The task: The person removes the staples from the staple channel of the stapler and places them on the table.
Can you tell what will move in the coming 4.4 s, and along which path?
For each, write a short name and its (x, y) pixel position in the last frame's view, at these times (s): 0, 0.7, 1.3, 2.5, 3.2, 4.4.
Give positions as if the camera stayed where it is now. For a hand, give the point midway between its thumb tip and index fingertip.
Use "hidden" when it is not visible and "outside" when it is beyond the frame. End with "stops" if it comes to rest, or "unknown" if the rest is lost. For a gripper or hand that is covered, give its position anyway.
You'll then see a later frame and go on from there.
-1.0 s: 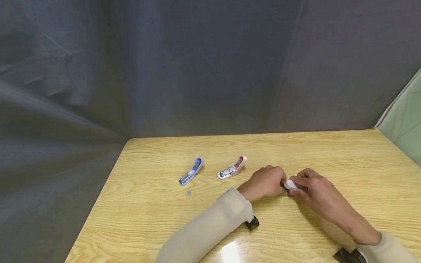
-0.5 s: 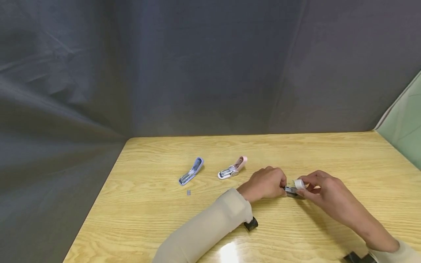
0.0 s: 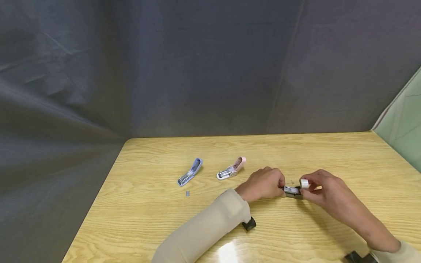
right hand: (306, 188) (314, 189) (317, 190) (319, 176) (305, 185) (298, 189)

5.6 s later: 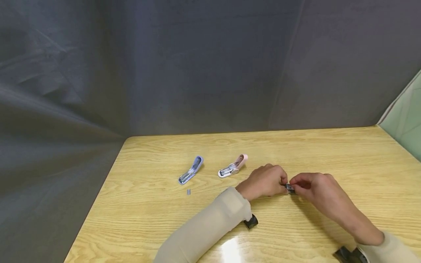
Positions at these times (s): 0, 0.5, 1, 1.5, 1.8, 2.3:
small strip of staples: hidden (288, 187) (288, 186) (292, 188) (293, 194) (292, 200)
right hand: (295, 187) (294, 189) (294, 187) (299, 188) (300, 195) (299, 201)

